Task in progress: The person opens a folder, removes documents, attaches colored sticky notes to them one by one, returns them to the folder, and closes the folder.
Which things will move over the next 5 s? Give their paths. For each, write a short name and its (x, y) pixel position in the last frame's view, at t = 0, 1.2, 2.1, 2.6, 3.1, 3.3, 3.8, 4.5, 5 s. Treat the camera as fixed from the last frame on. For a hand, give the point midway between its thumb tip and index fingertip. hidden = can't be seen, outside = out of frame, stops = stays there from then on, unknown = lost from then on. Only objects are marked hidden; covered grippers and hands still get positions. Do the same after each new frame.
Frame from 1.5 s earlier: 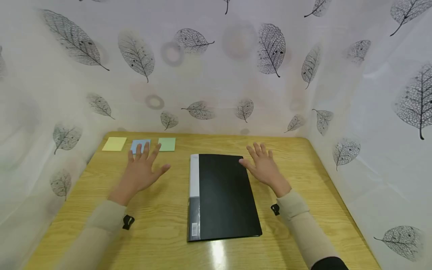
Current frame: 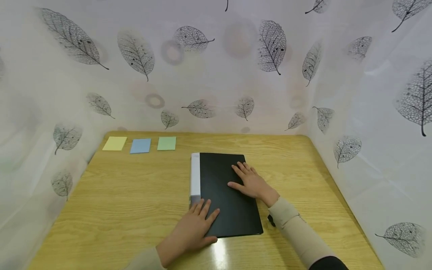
black folder: (224, 195) (217, 187) (186, 192) (182, 192) stops
left hand: (218, 226) (202, 221) (176, 223) (166, 233) (157, 229) (153, 230) (130, 225) (153, 192) (181, 182)

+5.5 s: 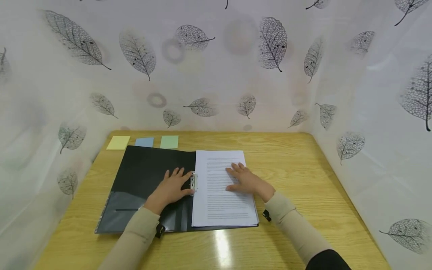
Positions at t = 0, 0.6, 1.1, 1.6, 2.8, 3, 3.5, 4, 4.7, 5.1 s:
black folder: (185, 190) (185, 190) (185, 190) (185, 190) (184, 191) (184, 191) (184, 192) (184, 191) (170, 191) (153, 193)
stack of printed white documents: (223, 187) (223, 187) (223, 187) (223, 187) (223, 187) (222, 187) (222, 187) (222, 187) (234, 185) (240, 184)
left hand: (192, 181) (192, 181) (192, 183) (192, 165) (196, 176) (196, 176) (196, 176) (196, 176) (181, 176) (165, 178)

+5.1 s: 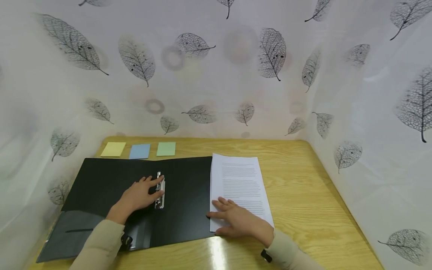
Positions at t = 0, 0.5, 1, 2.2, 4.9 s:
black folder: (150, 202) (136, 201) (135, 202) (132, 203) (95, 201)
stack of printed white documents: (239, 192) (251, 190) stops
left hand: (162, 185) (150, 186) (149, 187) (117, 202) (9, 221)
right hand: (212, 225) (224, 221) (225, 220) (209, 215) unknown

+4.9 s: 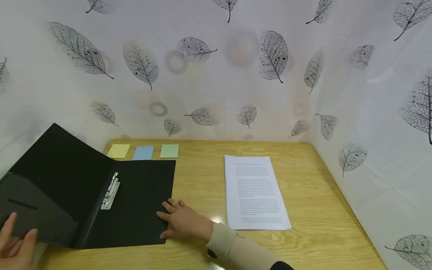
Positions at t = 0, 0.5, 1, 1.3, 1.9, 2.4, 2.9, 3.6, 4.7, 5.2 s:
stack of printed white documents: (254, 191) (254, 191) (254, 191) (254, 191) (254, 191) (254, 191) (254, 191) (254, 191) (246, 192) (236, 194)
green sticky note pad: (169, 151) (169, 151) (169, 151) (169, 151) (169, 151) (169, 151) (169, 151) (170, 151) (176, 152) (191, 161)

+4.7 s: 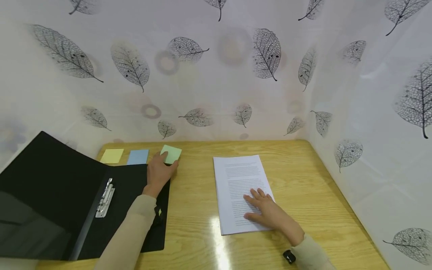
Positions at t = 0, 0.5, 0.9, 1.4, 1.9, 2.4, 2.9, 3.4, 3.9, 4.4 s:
stack of printed white documents: (243, 193) (234, 195) stops
green sticky note pad: (171, 154) (187, 163) (198, 170) (207, 178) (214, 188) (213, 193) (213, 195) (212, 201) (211, 200) (210, 210)
single green sticky note: hidden hidden hidden hidden hidden hidden hidden (211, 190) (207, 184) (194, 168)
left hand: (171, 156) (186, 166) (197, 173) (207, 181) (210, 192) (210, 198) (210, 197) (206, 187) (203, 181) (188, 166)
right hand: (245, 206) (235, 208) (221, 186) (213, 176) (218, 181) (217, 186) (216, 187) (214, 187) (214, 193) (216, 208)

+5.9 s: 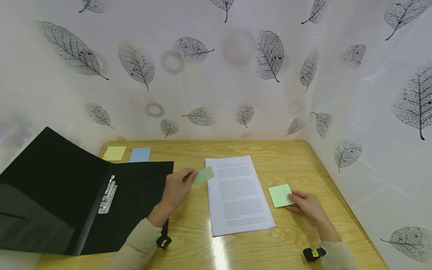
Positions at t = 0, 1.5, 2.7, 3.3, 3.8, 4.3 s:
single green sticky note: (203, 175) (226, 188) stops
left hand: (198, 173) (220, 192) (219, 186) (218, 191) stops
right hand: (290, 194) (225, 184) (226, 178) (226, 180) (226, 185) (231, 188)

